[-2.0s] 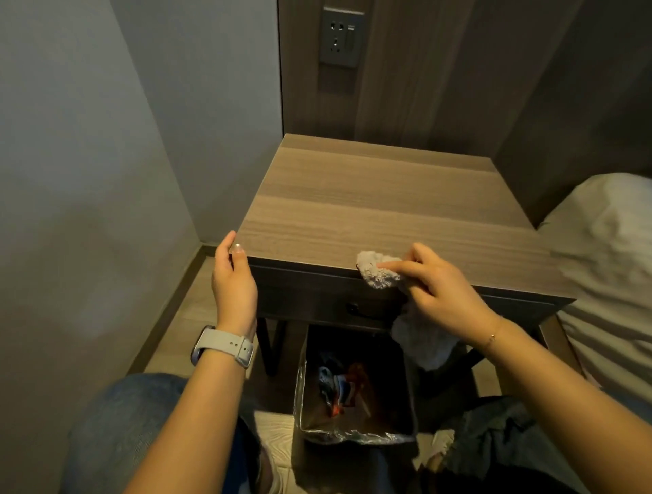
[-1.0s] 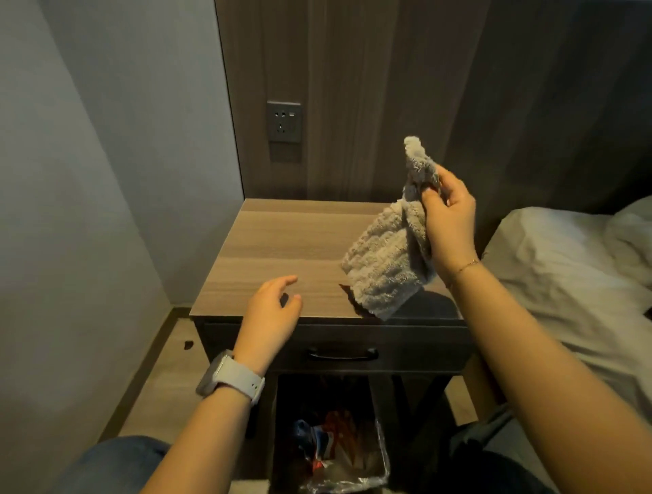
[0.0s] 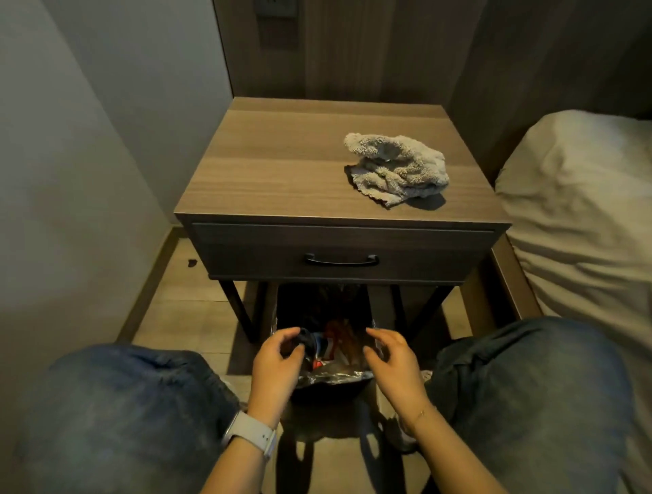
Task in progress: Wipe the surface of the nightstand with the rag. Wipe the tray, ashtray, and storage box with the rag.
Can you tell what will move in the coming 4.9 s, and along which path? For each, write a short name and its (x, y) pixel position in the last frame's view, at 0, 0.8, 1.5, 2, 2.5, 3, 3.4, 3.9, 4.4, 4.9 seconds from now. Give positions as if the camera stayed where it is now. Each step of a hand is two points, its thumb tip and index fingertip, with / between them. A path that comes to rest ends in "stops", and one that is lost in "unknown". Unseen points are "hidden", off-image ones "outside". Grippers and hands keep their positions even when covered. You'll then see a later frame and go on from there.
black trash bin with plastic liner: (324, 344) (324, 344) (324, 324) (318, 310) stops
black rectangular tray: hidden outside outside outside outside outside outside outside (604, 112) (269, 110)
coiled white cable: hidden outside outside outside outside outside outside outside outside (359, 73)
left hand: (302, 344)/(303, 326) (461, 308)/(466, 291) (331, 359)/(340, 354) (334, 320)/(335, 303) (606, 244)/(618, 229) outside outside outside (529, 138)/(537, 157) (228, 144)/(236, 154)
right hand: (363, 348)/(363, 326) (527, 318)/(530, 295) (358, 359)/(375, 320) (375, 317)/(385, 298) (641, 266)/(649, 240) outside outside outside outside (364, 104)/(371, 83)

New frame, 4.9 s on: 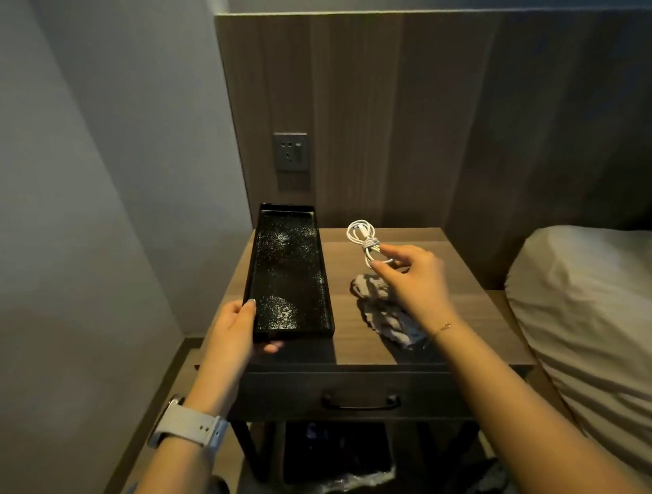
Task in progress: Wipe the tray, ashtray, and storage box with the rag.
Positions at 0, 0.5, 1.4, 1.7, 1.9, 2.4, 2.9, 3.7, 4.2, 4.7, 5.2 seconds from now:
grey rag: (392, 312) (392, 312) (379, 317) (349, 256) (340, 249) (285, 274) (295, 256) (270, 282) (261, 298) (240, 321) (244, 322)
black rectangular tray: (288, 271) (257, 289) (250, 304) (248, 293) (246, 292) (242, 295) (249, 296) (250, 289) (253, 293) (257, 286) (260, 288)
coiled white cable: (367, 242) (317, 258) (314, 269) stops
left hand: (250, 299)/(257, 308) (224, 317)/(231, 325) (197, 295)/(212, 314) (201, 279)/(209, 283) (202, 276)/(208, 274) (199, 283)/(203, 280) (210, 287)/(216, 280) (209, 284)/(215, 277) (191, 277)/(216, 283) (188, 270)/(218, 281) (218, 278)/(227, 284)
right hand: (373, 262)/(377, 242) (321, 271)/(328, 266) (352, 309)/(350, 291) (331, 243)/(336, 236) (322, 229)/(326, 230) (266, 260)/(261, 254) (287, 250)/(281, 251) (257, 271)/(258, 274) (243, 285)/(230, 280) (224, 312)/(198, 310) (242, 323)/(214, 326)

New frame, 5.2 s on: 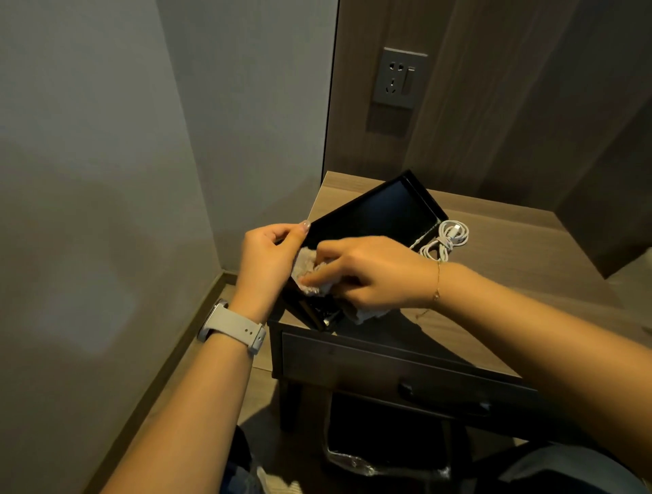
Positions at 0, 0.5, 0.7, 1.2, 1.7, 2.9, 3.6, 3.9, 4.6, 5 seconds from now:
grey rag: (324, 280) (354, 289) (405, 268) (522, 219) (512, 262) (507, 241) (413, 361) (447, 335) (438, 334) (450, 305)
black rectangular tray: (359, 244) (375, 229) (382, 216) (425, 238) (440, 255) (455, 263) (452, 259) (455, 254) (427, 269) (446, 233)
left hand: (308, 222)/(316, 231) (315, 215)/(319, 214) (317, 211)/(320, 203) (340, 241)/(345, 223) (356, 261)/(355, 233) (379, 270)/(370, 244) (367, 275)/(358, 249) (363, 283)/(349, 248) (360, 296)/(364, 272) (366, 277)/(371, 247)
right hand: (334, 284)/(298, 279) (360, 289)/(324, 291) (401, 256)/(369, 246) (539, 198)/(528, 171) (502, 225)/(484, 224) (513, 228)/(509, 242) (419, 349)/(397, 331) (458, 310)/(437, 287) (449, 330)/(434, 296) (463, 293)/(449, 265)

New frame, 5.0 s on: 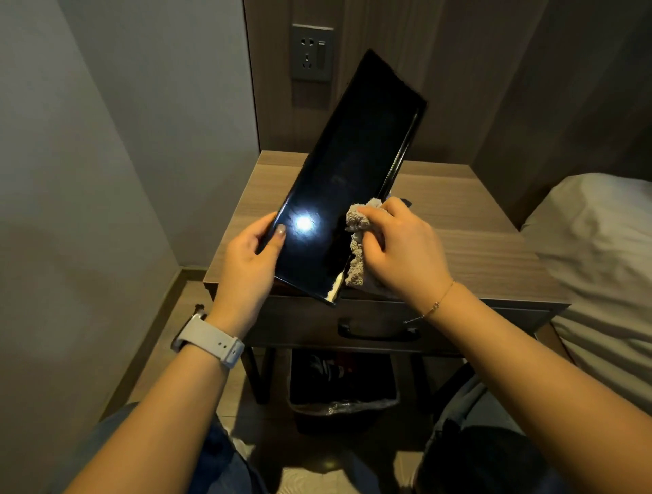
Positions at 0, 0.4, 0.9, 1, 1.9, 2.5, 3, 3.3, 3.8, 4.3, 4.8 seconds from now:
grey rag: (361, 242) (347, 307) (358, 318) (354, 325) (360, 328) (352, 282) (372, 334) (356, 318) (429, 180) (335, 216) (407, 146)
black rectangular tray: (344, 178) (362, 169) (405, 158) (398, 157) (406, 159) (359, 166) (394, 169) (390, 166) (369, 178) (358, 200) (362, 213)
left hand: (282, 226)/(285, 201) (286, 239)/(278, 212) (295, 241)/(288, 206) (293, 237)/(287, 205) (300, 240)/(286, 209) (289, 234)/(278, 210) (302, 243)/(290, 216) (297, 237)/(283, 208) (297, 219)/(297, 196) (295, 223)/(298, 202) (304, 229)/(306, 207)
right hand: (368, 230)/(357, 209) (347, 295)/(342, 280) (359, 286)/(340, 275) (349, 300)/(333, 283) (350, 304)/(330, 291) (354, 287)/(347, 277) (363, 303)/(345, 296) (346, 296)/(332, 286) (443, 156)/(425, 137) (349, 254)/(327, 227) (408, 141)/(398, 135)

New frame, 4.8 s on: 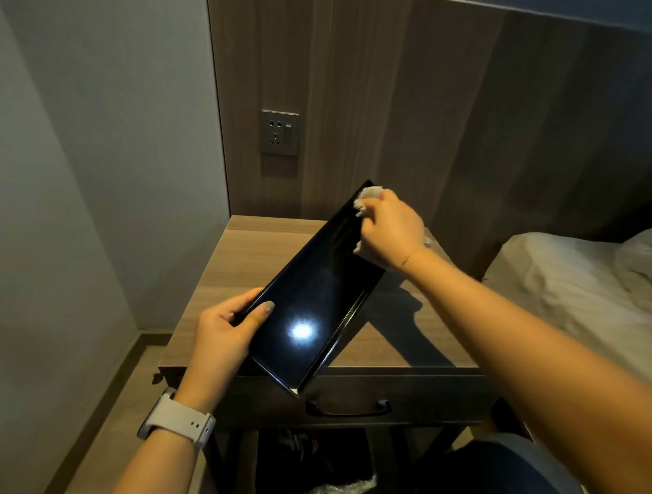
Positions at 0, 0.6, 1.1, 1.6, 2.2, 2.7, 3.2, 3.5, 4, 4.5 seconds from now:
grey rag: (367, 219) (401, 251) (396, 322) (361, 319) (379, 478) outside outside outside outside outside
black trash bin with plastic liner: (315, 464) (315, 464) (315, 464) (315, 464) (315, 464) (315, 464) (308, 478) outside outside outside
black rectangular tray: (326, 287) (339, 296) (345, 301) (347, 282) (356, 338) (422, 404) (502, 416) (480, 426) (372, 462) (351, 430)
left hand: (268, 305)/(271, 283) (270, 310)/(277, 287) (273, 317)/(280, 291) (271, 312)/(271, 282) (250, 418)/(255, 391) (282, 432)/(300, 421) outside outside outside/(284, 468) outside/(278, 464)
right hand: (367, 215)/(358, 209) (409, 255)/(393, 232) (391, 313)/(374, 297) (358, 349)/(348, 322) (366, 428)/(356, 410) (414, 444)/(409, 452) (463, 459)/(453, 476) (427, 481)/outside (350, 488)/(349, 491) outside/(339, 468)

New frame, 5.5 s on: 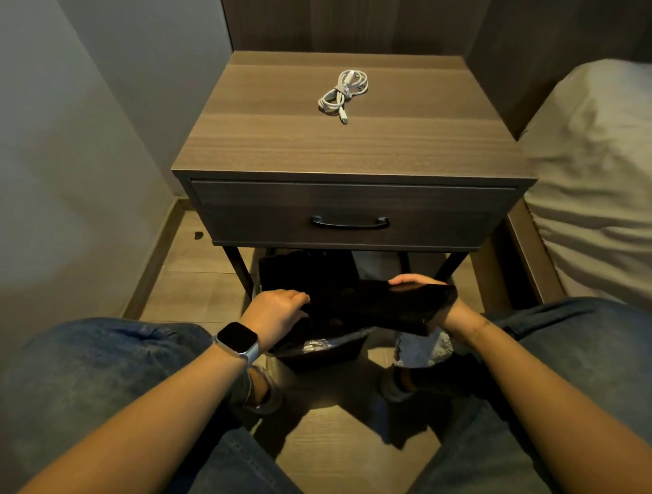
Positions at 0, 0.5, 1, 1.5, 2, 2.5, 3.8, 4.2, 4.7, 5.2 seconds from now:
grey rag: (423, 346) (415, 287) (341, 118) (314, 208) (310, 208) (370, 126) (396, 123) (414, 108) stops
black rectangular tray: (372, 308) (357, 232) (288, 111) (263, 27) (272, 32) (269, 92) (238, 113) (248, 125) (251, 107) (240, 70)
left hand: (297, 325)/(302, 304) (294, 254)/(295, 249) (235, 120)/(246, 134) (215, 64)/(226, 80) (229, 73)/(236, 85) (241, 107)/(265, 119) (207, 103)/(217, 120) (208, 117)/(210, 137) (215, 97)/(214, 103) (214, 62)/(212, 38)
right hand: (408, 294)/(394, 286) (398, 261)/(400, 236) (332, 120)/(331, 99) (304, 198)/(309, 199) (302, 204)/(305, 201) (378, 80)/(375, 60) (369, 87)/(369, 83) (310, 87)/(303, 69) (275, 106)/(271, 86) (297, 80)/(290, 62)

